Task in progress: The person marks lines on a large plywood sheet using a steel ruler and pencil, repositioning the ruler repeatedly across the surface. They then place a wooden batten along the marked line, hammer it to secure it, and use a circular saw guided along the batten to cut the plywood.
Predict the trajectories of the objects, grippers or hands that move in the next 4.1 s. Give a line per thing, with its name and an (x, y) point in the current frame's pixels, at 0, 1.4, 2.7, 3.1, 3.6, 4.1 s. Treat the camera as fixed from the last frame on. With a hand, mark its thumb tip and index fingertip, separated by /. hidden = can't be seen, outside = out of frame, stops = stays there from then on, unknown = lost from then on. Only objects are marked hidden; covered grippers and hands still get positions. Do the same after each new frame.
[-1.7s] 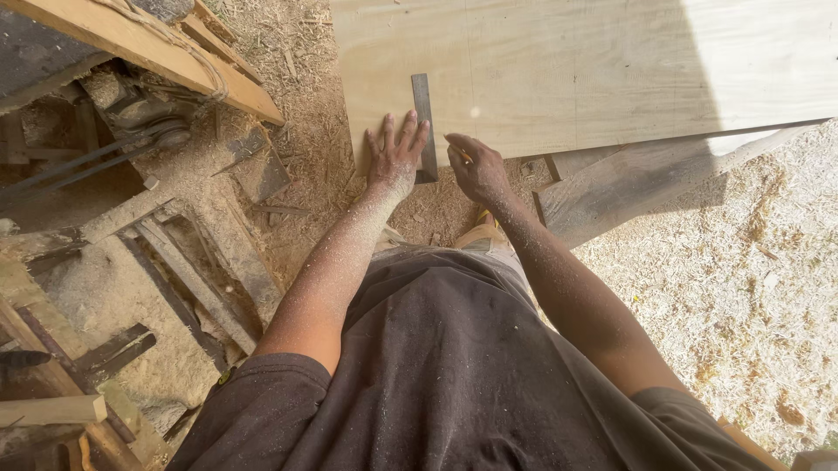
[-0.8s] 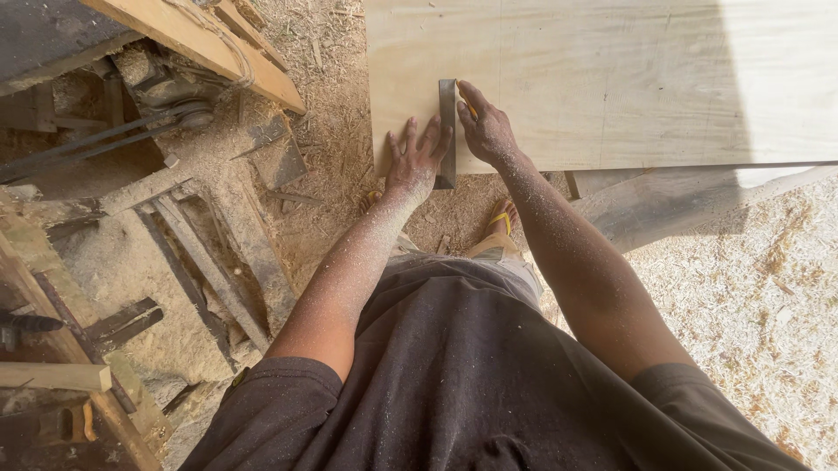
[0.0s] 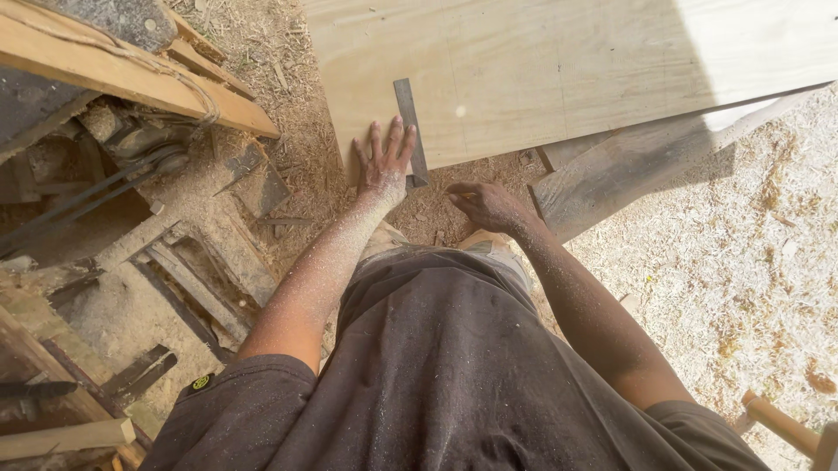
steel try square ruler: (411, 132) (537, 100) (508, 123) stops
yellow pencil: (458, 196) (623, 95) (598, 117) (582, 128) (552, 133) (553, 134)
left hand: (391, 178)/(409, 123) (528, 146)/(537, 113) (488, 126)/(464, 145) stops
right hand: (450, 198)/(449, 194) (612, 87)/(600, 96) (590, 113)/(578, 114) (561, 129)/(564, 126) (535, 131)/(542, 127) (535, 132)/(542, 129)

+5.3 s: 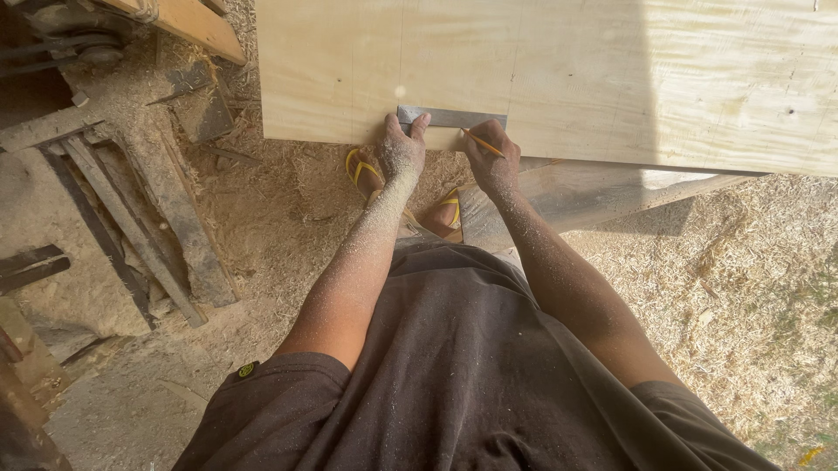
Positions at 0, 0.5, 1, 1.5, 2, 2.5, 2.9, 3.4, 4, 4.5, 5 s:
steel try square ruler: (452, 118) (473, 133) (456, 109) (456, 107) (456, 106) (456, 106) (456, 105) (455, 105) (455, 105) (456, 107) (563, 129)
yellow pencil: (484, 144) (525, 136) (521, 142) (496, 147) (482, 150) (481, 149) (480, 137) (483, 81) (478, 131) (493, 180) (628, 154)
left hand: (427, 113)/(405, 125) (436, 174)/(458, 156) (431, 150)/(469, 134) (443, 178)/(461, 113) (439, 178)/(459, 112) (436, 176)/(457, 113) (428, 137)/(462, 109) (426, 137)/(459, 113) (432, 133)/(465, 107) (436, 170)/(456, 117) (536, 141)/(538, 117)
right hand: (467, 135)/(473, 135) (514, 125)/(498, 142) (506, 136)/(495, 153) (482, 137)/(482, 134) (471, 144)/(470, 129) (468, 142)/(467, 129) (469, 128)/(468, 115) (473, 73)/(477, 54) (468, 122)/(464, 109) (482, 176)/(482, 177) (622, 142)/(607, 139)

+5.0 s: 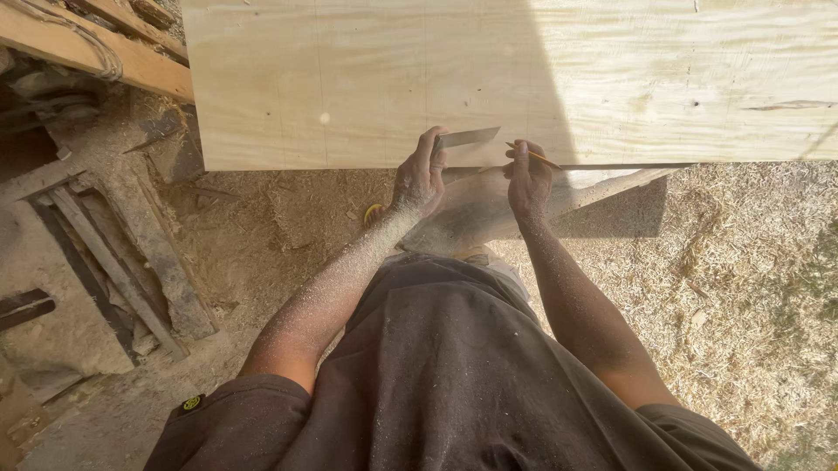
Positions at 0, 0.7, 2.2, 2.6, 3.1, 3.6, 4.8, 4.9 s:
steel try square ruler: (465, 137) (474, 141) (477, 138) (477, 138) (478, 138) (477, 138) (473, 134) (460, 121)
yellow pencil: (534, 156) (552, 163) (534, 165) (534, 166) (515, 163) (508, 160) (515, 161) (525, 163)
left hand: (442, 151)/(441, 128) (458, 142)/(425, 136) (460, 139)/(425, 131) (462, 139)/(426, 130) (460, 139)/(426, 130) (460, 138)/(428, 132) (457, 135)/(425, 128) (444, 131)/(420, 133)
right hand: (524, 145)/(516, 144) (541, 157)/(536, 151) (521, 157)/(520, 151) (521, 158)/(520, 152) (500, 158)/(501, 153) (490, 152)/(498, 155) (497, 153)/(505, 152) (506, 153)/(512, 154)

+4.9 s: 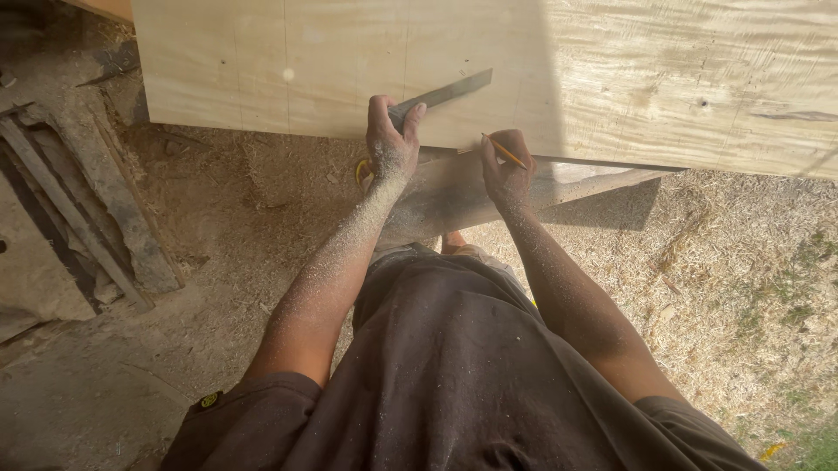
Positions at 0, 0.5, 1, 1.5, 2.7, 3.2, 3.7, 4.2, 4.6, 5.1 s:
steel try square ruler: (440, 96) (461, 108) (459, 101) (460, 101) (461, 101) (462, 102) (461, 103) (461, 102) (460, 103) (498, 105)
yellow pencil: (505, 152) (513, 153) (507, 151) (486, 152) (487, 138) (493, 87) (491, 75) (481, 184) (543, 189) (600, 170)
left hand: (420, 106)/(394, 104) (454, 175)/(458, 124) (438, 183)/(462, 105) (438, 181)/(464, 106) (438, 179)/(465, 105) (437, 175)/(466, 97) (434, 176)/(462, 104) (437, 183)/(466, 99) (435, 153)/(465, 98) (468, 118)/(464, 108)
right hand: (486, 139)/(493, 140) (488, 145)/(491, 154) (488, 144)/(494, 146) (476, 147)/(475, 130) (478, 131)/(475, 115) (481, 80)/(485, 58) (480, 67)/(483, 49) (470, 186)/(466, 180) (531, 187)/(528, 179) (585, 167)/(585, 160)

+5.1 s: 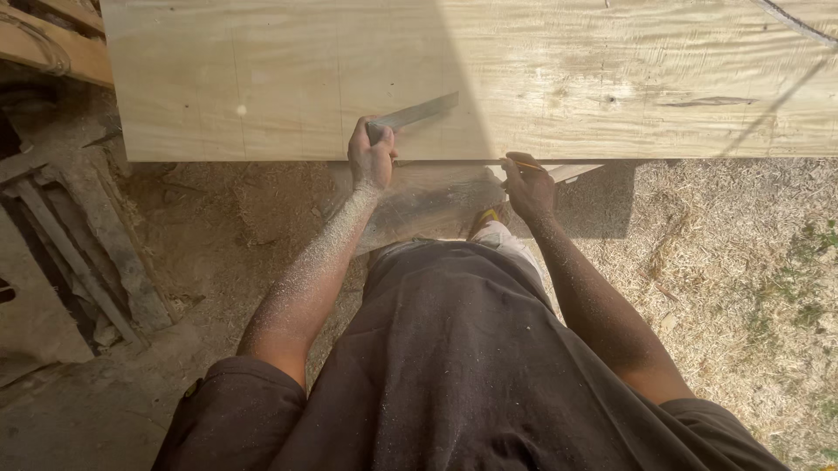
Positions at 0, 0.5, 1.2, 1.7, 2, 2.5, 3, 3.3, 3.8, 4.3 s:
steel try square ruler: (414, 114) (489, 132) (490, 128) (490, 128) (490, 127) (492, 126) (490, 127) (491, 126) (491, 126) (484, 110)
yellow pencil: (524, 165) (590, 146) (572, 152) (567, 152) (554, 148) (526, 148) (521, 148) (521, 147) (521, 146) (540, 145)
left hand: (388, 127)/(386, 120) (477, 134)/(447, 130) (479, 127)/(447, 126) (477, 128)/(444, 125) (477, 127)/(445, 124) (477, 128)/(441, 122) (476, 128)/(442, 123) (477, 127)/(442, 124) (476, 129)/(441, 126) (464, 120)/(446, 115)
right hand: (508, 163)/(511, 158) (577, 144)/(576, 138) (559, 151)/(558, 142) (552, 150)/(552, 140) (539, 147)/(540, 137) (511, 145)/(519, 143) (507, 143)/(514, 142) (506, 142)/(514, 141) (506, 142)/(514, 141) (525, 139)/(534, 138)

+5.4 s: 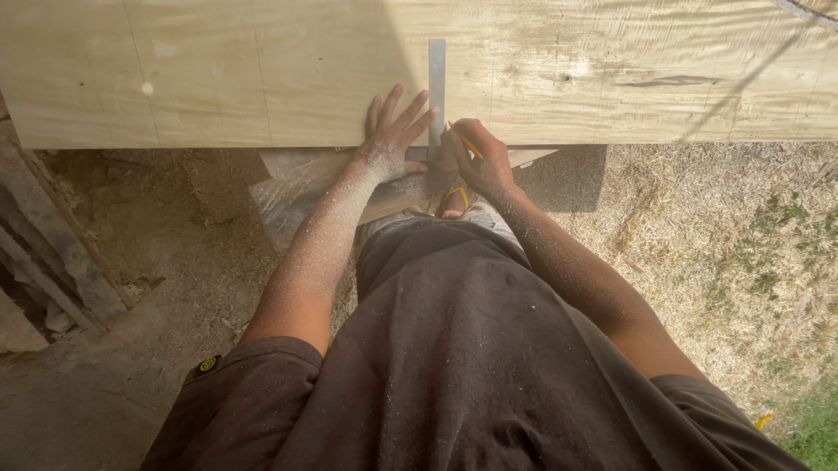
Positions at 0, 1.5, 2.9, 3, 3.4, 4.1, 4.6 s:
steel try square ruler: (436, 101) (438, 100) (437, 101) (436, 100) (439, 98) (528, 109) (556, 103)
yellow pencil: (466, 141) (462, 129) (460, 139) (460, 158) (489, 173) (597, 163) (619, 147)
left hand: (423, 175)/(438, 109) (419, 176)/(438, 111) (419, 172)/(435, 108) (419, 173)/(436, 109) (431, 140)/(442, 109) (511, 113)/(488, 104) (539, 108)/(504, 103)
right hand: (453, 140)/(454, 130) (449, 127)/(447, 115) (451, 139)/(447, 125) (452, 156)/(447, 145) (483, 171)/(483, 169) (582, 163)/(582, 157) (606, 145)/(601, 140)

